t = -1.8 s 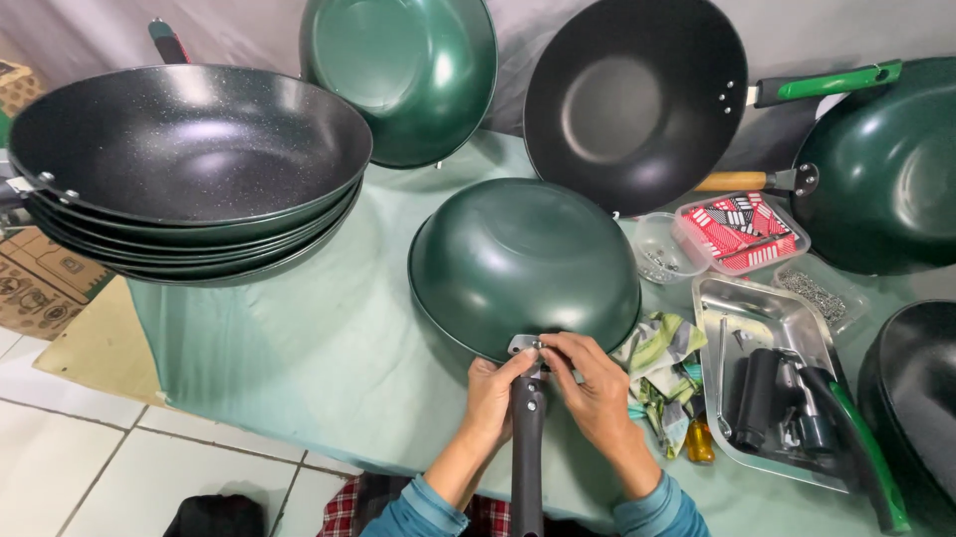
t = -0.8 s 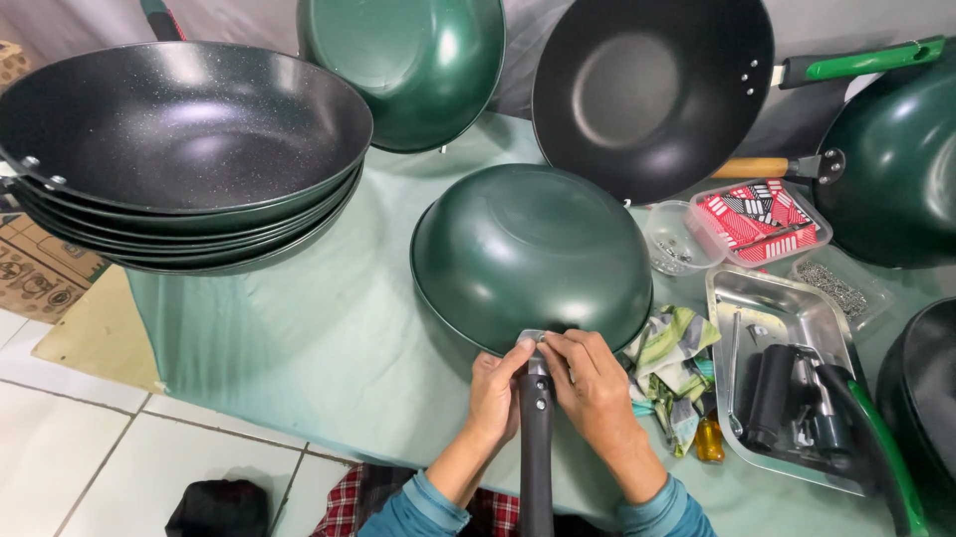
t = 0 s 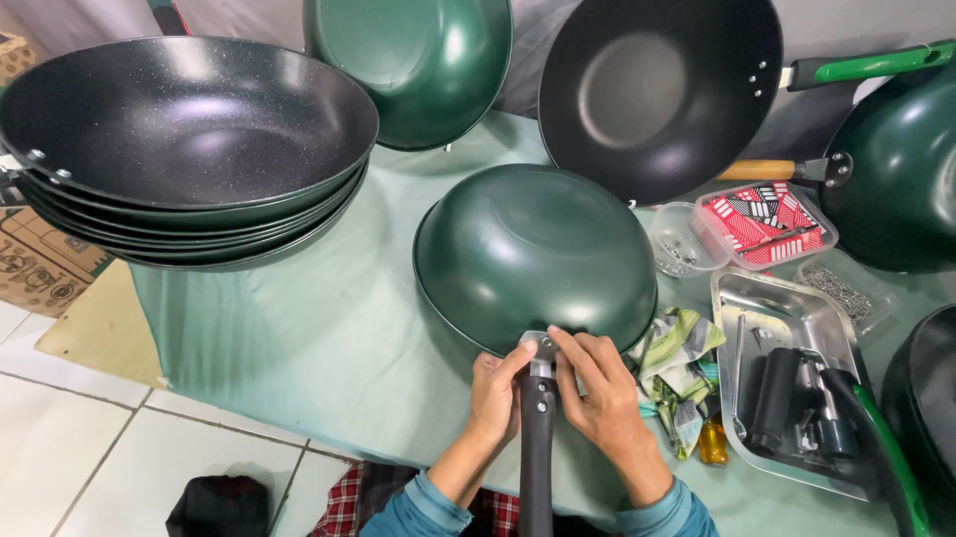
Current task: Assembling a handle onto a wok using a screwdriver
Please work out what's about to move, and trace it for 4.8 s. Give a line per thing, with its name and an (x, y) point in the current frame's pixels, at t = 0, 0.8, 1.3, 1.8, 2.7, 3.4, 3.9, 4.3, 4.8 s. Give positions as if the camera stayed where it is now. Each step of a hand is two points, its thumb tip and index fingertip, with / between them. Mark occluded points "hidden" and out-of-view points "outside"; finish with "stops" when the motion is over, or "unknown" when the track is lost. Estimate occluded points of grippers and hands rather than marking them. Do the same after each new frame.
left hand: (535, 342)/(513, 380) (536, 343)/(540, 371) (535, 343)/(552, 357) (535, 344)/(540, 373) (533, 345)/(512, 380) (533, 344)/(516, 381) (533, 345)/(510, 382) (534, 344)/(512, 383) (534, 345)/(518, 375)
right hand: (562, 354)/(555, 330) (583, 358)/(558, 338) (583, 359)/(558, 341) (581, 359)/(555, 341) (555, 350)/(552, 336) stops

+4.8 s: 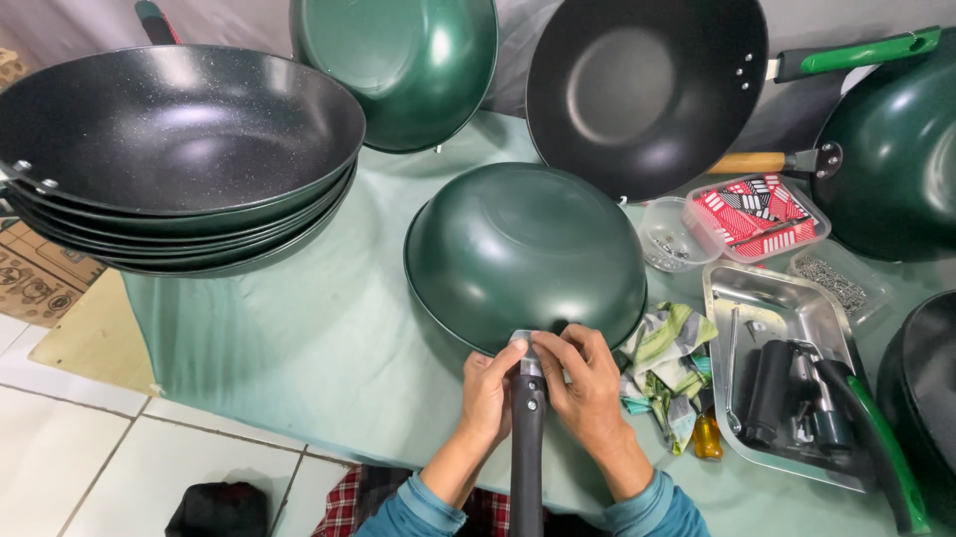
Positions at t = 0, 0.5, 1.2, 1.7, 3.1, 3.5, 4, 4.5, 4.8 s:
small metal bolt: hidden hidden hidden hidden (577, 366) (571, 362) (564, 357) (557, 353) (555, 353)
left hand: (525, 342)/(510, 373) (526, 342)/(509, 376) (532, 349)/(528, 369) (536, 349)/(538, 372) (533, 348)/(531, 352) (533, 350)/(530, 351) (534, 352)/(534, 343) (538, 350)/(538, 353) (538, 351)/(541, 349)
right hand: (544, 345)/(539, 332) (547, 345)/(540, 329) (696, 224)/(692, 216) (669, 242)/(673, 237) (579, 370)/(583, 375) (545, 353)/(549, 341) (546, 355)/(546, 339) (573, 340)/(559, 342) (577, 340)/(565, 341)

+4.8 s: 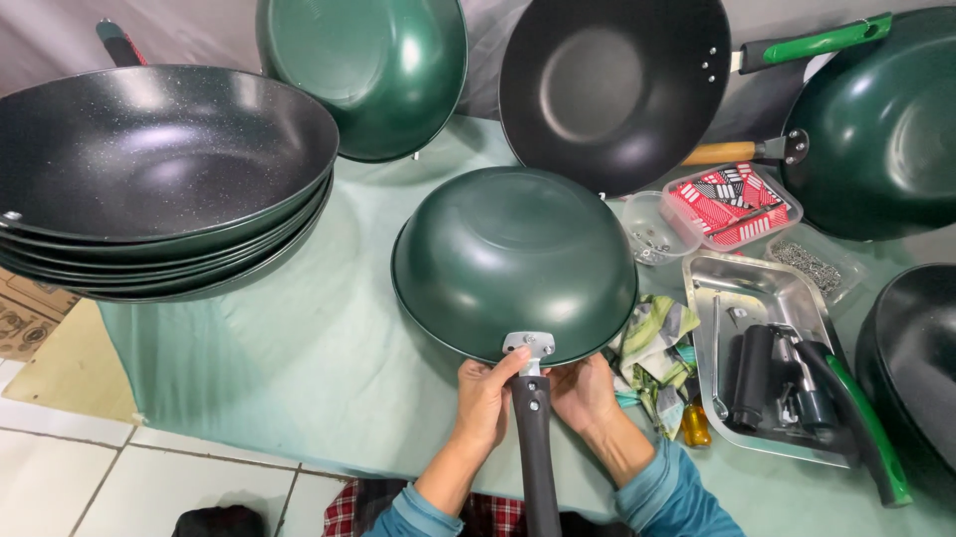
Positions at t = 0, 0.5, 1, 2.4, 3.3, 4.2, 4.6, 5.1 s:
black wok handle with metal bracket: (535, 445) (522, 443) (518, 437) (522, 429) (516, 437) stops
left hand: (528, 351)/(530, 349) (518, 348)/(520, 356) (518, 347)/(517, 350) (524, 346)/(510, 380) (516, 345)/(514, 354) (513, 348)/(502, 367) (513, 349)/(505, 370) (512, 350)/(510, 358)
right hand: (566, 337)/(555, 338) (577, 371)/(571, 406) (664, 210)/(661, 207) (650, 226)/(642, 227) (543, 357)/(533, 342) (534, 357)/(535, 343) stops

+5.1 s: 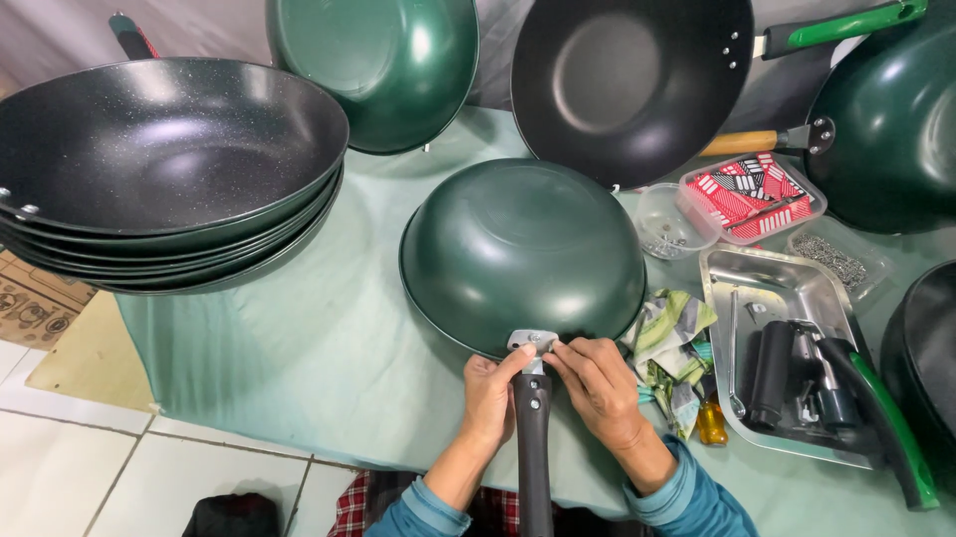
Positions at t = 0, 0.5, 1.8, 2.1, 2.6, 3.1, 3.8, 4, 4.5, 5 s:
left hand: (533, 347)/(530, 354) (532, 347)/(535, 354) (531, 347)/(527, 366) (529, 348)/(520, 363) (528, 348)/(528, 357) (531, 348)/(518, 371) (530, 348)/(534, 352) (531, 346)/(541, 343) (529, 349)/(509, 376) (531, 349)/(527, 369)

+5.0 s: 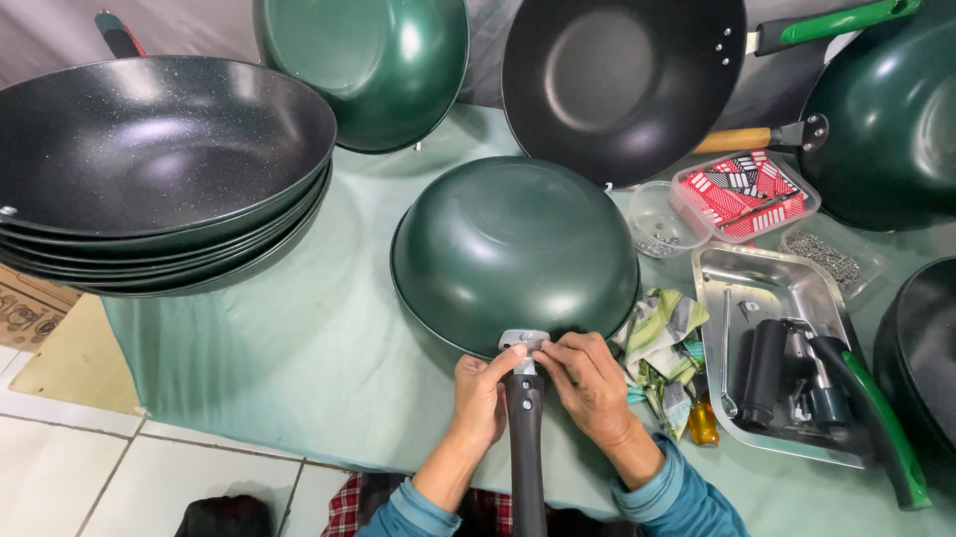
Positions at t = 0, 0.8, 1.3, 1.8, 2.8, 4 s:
left hand: (524, 348)/(521, 367) (524, 347)/(512, 373) (523, 346)/(512, 368) (525, 346)/(502, 373) stops
right hand: (540, 354)/(548, 344) (542, 355)/(555, 346) (534, 359)/(557, 342) (587, 354)/(551, 341) (586, 354)/(555, 343) (546, 349)/(553, 344)

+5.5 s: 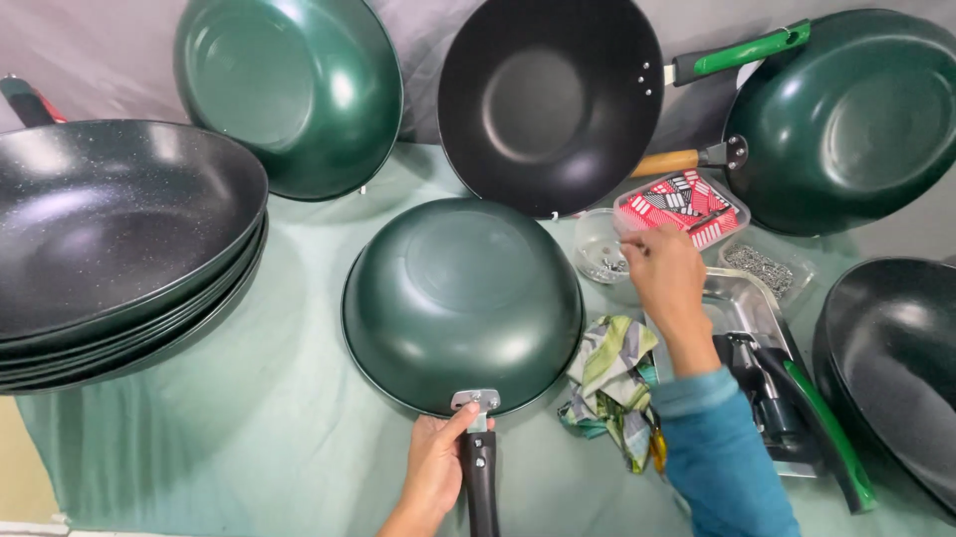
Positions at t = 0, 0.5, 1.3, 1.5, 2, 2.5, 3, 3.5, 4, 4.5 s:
black wok handle with metal bracket: (480, 477) (483, 449) (493, 469) (497, 475) (499, 480) (496, 476) (502, 481) (513, 499) (505, 496) (495, 486)
small metal nut: (476, 395) (479, 389) (482, 370) (484, 369) (487, 361) (486, 369) (490, 371) (497, 376) (492, 377) (486, 375)
small metal nut: (493, 403) (496, 396) (500, 378) (502, 378) (507, 376) (503, 382) (507, 382) (516, 386) (508, 386) (502, 384)
small metal bolt: hidden hidden (569, 312) (554, 418) hidden hidden hidden hidden hidden hidden
left hand: (476, 405)/(480, 406) (465, 413)/(462, 405) (459, 390)/(462, 379) (462, 391)/(462, 384) (464, 383)/(475, 377) (464, 389)/(473, 382) (468, 391)/(476, 388) (480, 395)/(483, 407) (472, 394)/(477, 405) (463, 394)/(468, 406)
right hand: (629, 248)/(624, 239) (591, 244)/(588, 242) (576, 318)/(571, 306) (561, 423)/(555, 411) (493, 380)/(484, 348) (470, 372)/(460, 344) (464, 373)/(452, 350) (477, 365)/(465, 347) (553, 448)/(533, 447) (602, 262)/(603, 257)

